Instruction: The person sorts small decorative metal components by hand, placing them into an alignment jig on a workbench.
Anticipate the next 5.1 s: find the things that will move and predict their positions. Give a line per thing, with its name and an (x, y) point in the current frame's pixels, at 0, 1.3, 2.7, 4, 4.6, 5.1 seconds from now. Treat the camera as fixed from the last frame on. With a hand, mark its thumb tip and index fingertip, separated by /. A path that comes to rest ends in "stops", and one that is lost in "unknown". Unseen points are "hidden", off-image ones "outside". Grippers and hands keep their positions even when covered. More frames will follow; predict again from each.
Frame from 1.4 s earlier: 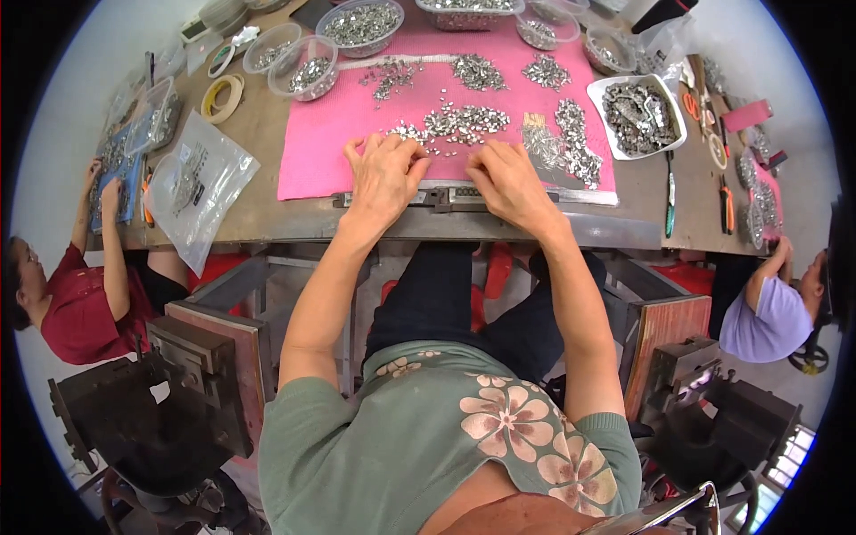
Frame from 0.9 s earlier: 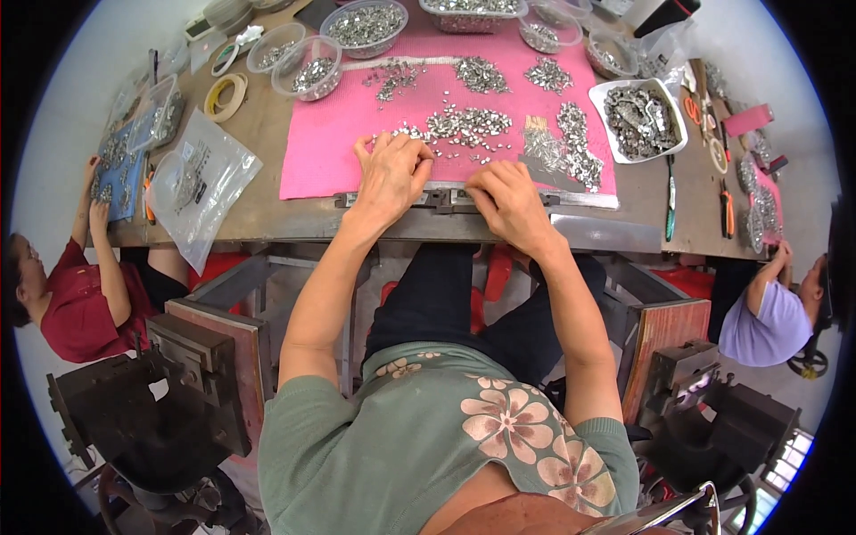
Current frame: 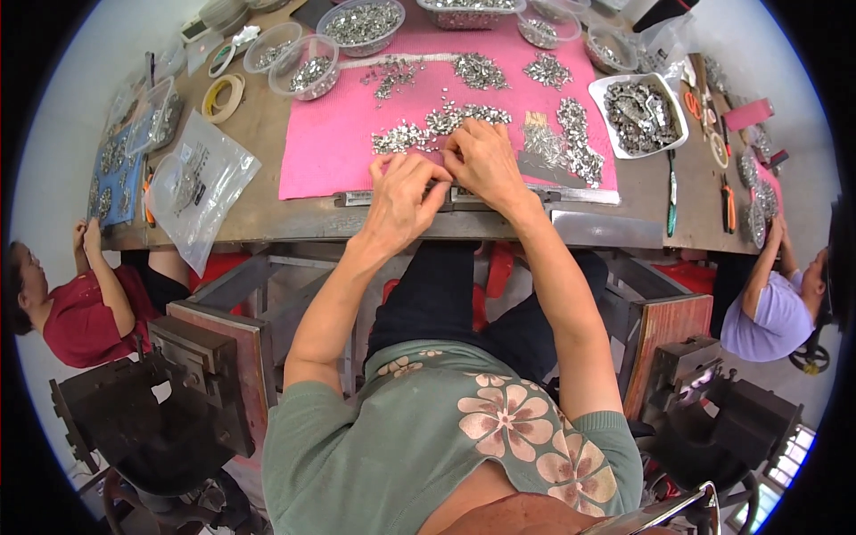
long metal alignment jig: (452, 198) (452, 198) (452, 198) (452, 198) (452, 198) (480, 201)
left hand: (440, 185)/(439, 177) (405, 172)/(406, 161) (449, 182)/(448, 177) (416, 161)/(415, 156) (420, 161)/(418, 155) (483, 195)/(481, 189)
right hand: (446, 149)/(453, 147) (449, 154)/(450, 147) (457, 156)/(458, 151) (489, 190)/(490, 185) (439, 150)/(441, 145) (500, 193)/(506, 188)

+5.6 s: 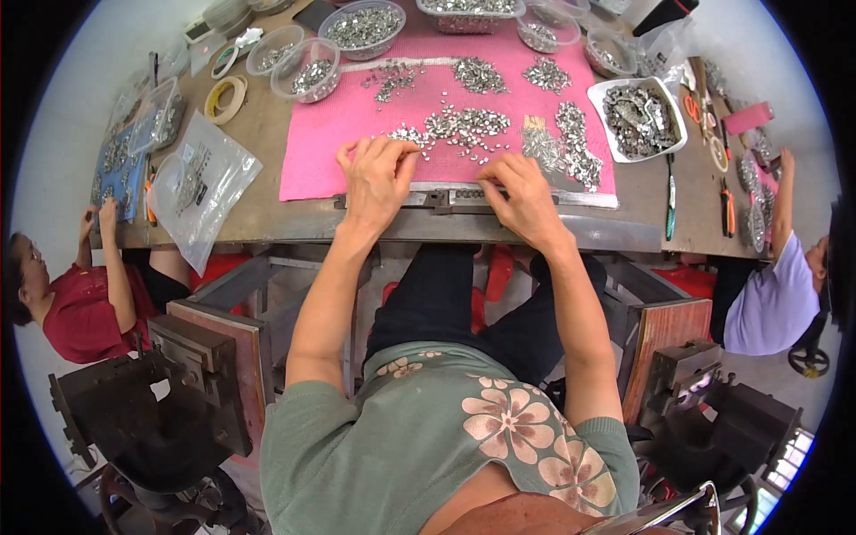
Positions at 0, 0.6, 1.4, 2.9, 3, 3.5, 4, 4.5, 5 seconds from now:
long metal alignment jig: (448, 201) (448, 201) (448, 201) (487, 202) (491, 202) (492, 202) (438, 195) hidden hidden
left hand: (415, 158)/(416, 153) (414, 156)/(415, 150) (363, 133)/(356, 126) (475, 196)/(479, 189) (482, 199)/(486, 191) (488, 197)/(491, 187) (461, 182)/(469, 173) (438, 166)/(433, 150) (423, 170)/(419, 147)
right hand: (482, 183)/(483, 178) (434, 157)/(441, 154) (384, 236)/(397, 236) (509, 195)/(514, 192) (509, 198)/(514, 193) (520, 198)/(521, 189) (495, 181)/(498, 177) (481, 183)/(492, 180) (472, 186)/(481, 185)

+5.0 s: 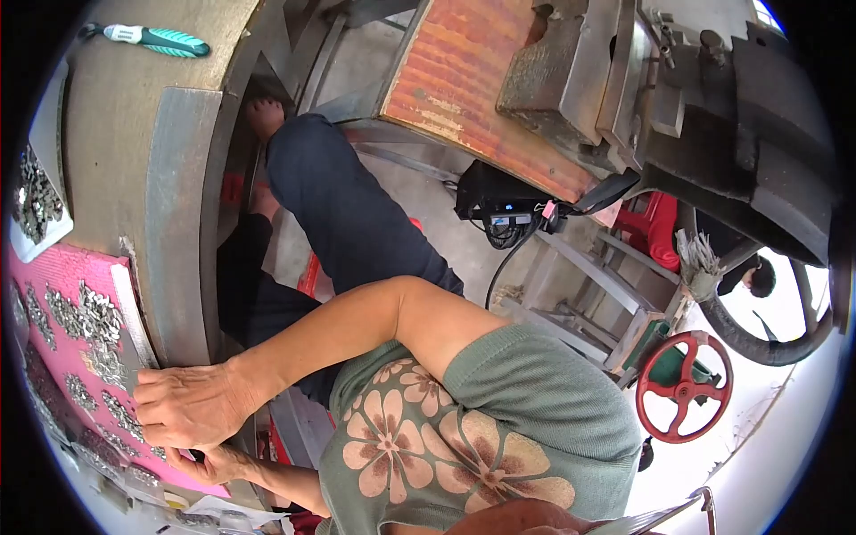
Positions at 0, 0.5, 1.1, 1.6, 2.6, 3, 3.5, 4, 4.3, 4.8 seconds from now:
long metal alignment jig: hidden hidden hidden (183, 411) (198, 406) (200, 413) (193, 431) stops
left hand: (176, 431)/(160, 433) (199, 432)/(178, 432) (212, 440)/(190, 436) (186, 449)/(175, 443) (212, 413)/(198, 428) (216, 410)/(203, 429) (172, 421)/(165, 423) (156, 400)/(151, 400) (150, 389)/(143, 388) (158, 415)/(154, 417)
right hand: (181, 450)/(174, 431) (195, 477)/(181, 452) (200, 487)/(190, 461) (159, 379)/(151, 386) (194, 357)/(165, 369) (195, 358)/(170, 375) (149, 382)/(140, 388) (143, 379)/(138, 382) (145, 377)/(139, 379) (174, 396)/(168, 402)

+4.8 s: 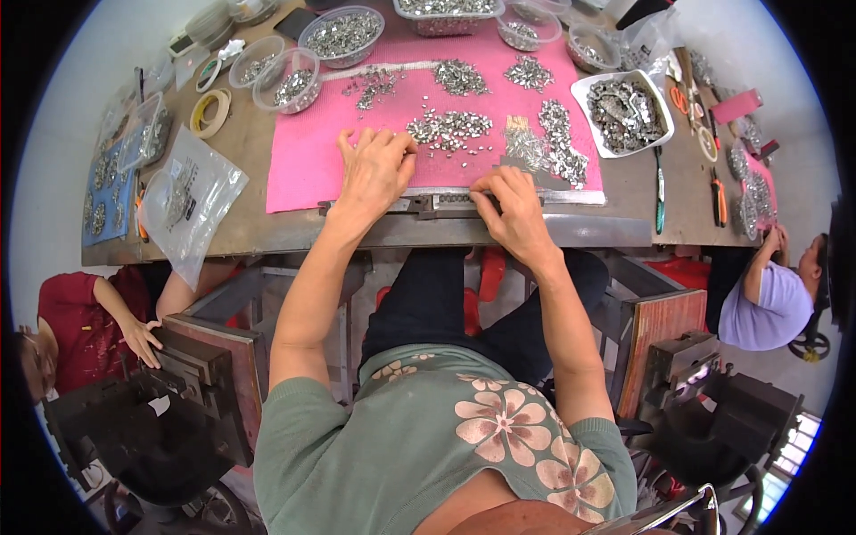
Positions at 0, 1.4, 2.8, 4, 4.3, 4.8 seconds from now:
left hand: (412, 157)/(412, 151) (448, 163)/(444, 158) (449, 167)/(444, 154) (443, 168)/(439, 161) (438, 174)/(435, 170) (439, 177)/(435, 173)
right hand: (476, 195)/(478, 190) (475, 155)/(477, 151) (474, 160)/(477, 155) (473, 173)/(476, 170) (460, 194)/(463, 190) (460, 165)/(465, 162)

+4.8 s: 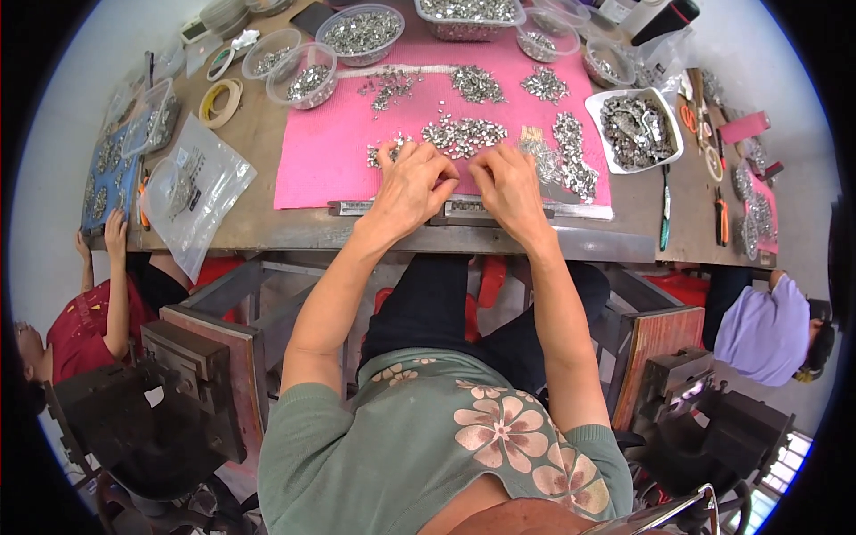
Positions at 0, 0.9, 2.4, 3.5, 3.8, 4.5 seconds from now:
long metal alignment jig: (449, 211) (449, 211) (483, 216) (462, 211) (462, 211) (505, 214)
left hand: (451, 182)/(447, 178) (466, 176)/(460, 144) (488, 207)/(487, 199) (460, 171)/(459, 164) (459, 172)/(457, 165) (502, 204)/(501, 199)
right hand: (472, 171)/(478, 169) (484, 169)/(475, 148) (508, 203)/(508, 200) (498, 181)/(499, 176) (497, 168)/(501, 164) (521, 202)/(521, 196)

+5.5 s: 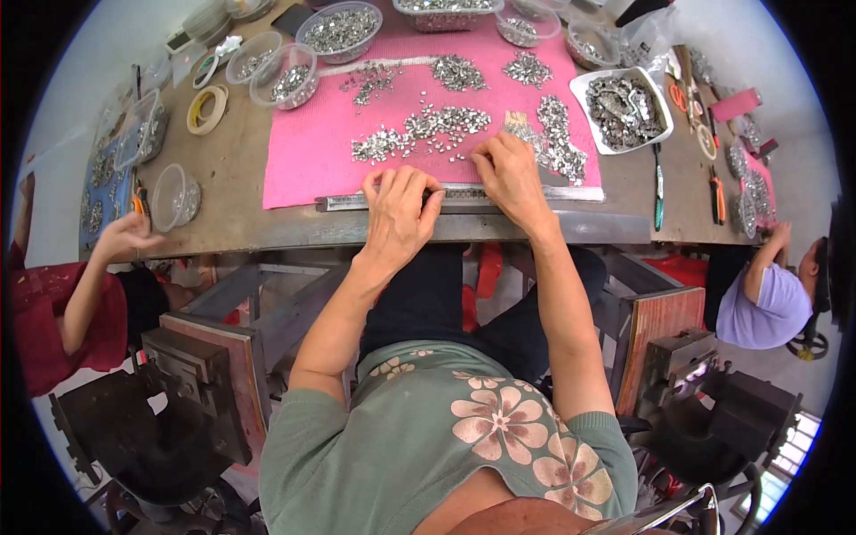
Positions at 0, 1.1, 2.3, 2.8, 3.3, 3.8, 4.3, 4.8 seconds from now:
long metal alignment jig: (449, 199) (434, 201) (511, 201) (485, 194) (485, 194) (485, 194) (485, 194) (505, 202)
left hand: (438, 194)/(433, 188) (358, 209)/(338, 186) (472, 213)/(476, 190) (465, 85)/(465, 71) (474, 120)/(472, 115) (477, 165)/(475, 162) (479, 176)/(481, 173) (484, 200)/(484, 194)
right hand: (475, 158)/(479, 157) (501, 191)/(508, 186) (530, 203)/(532, 203) (529, 85)/(531, 81) (505, 144)/(506, 145) (499, 174)/(503, 169) (517, 186)/(521, 183) (503, 204)/(510, 200)

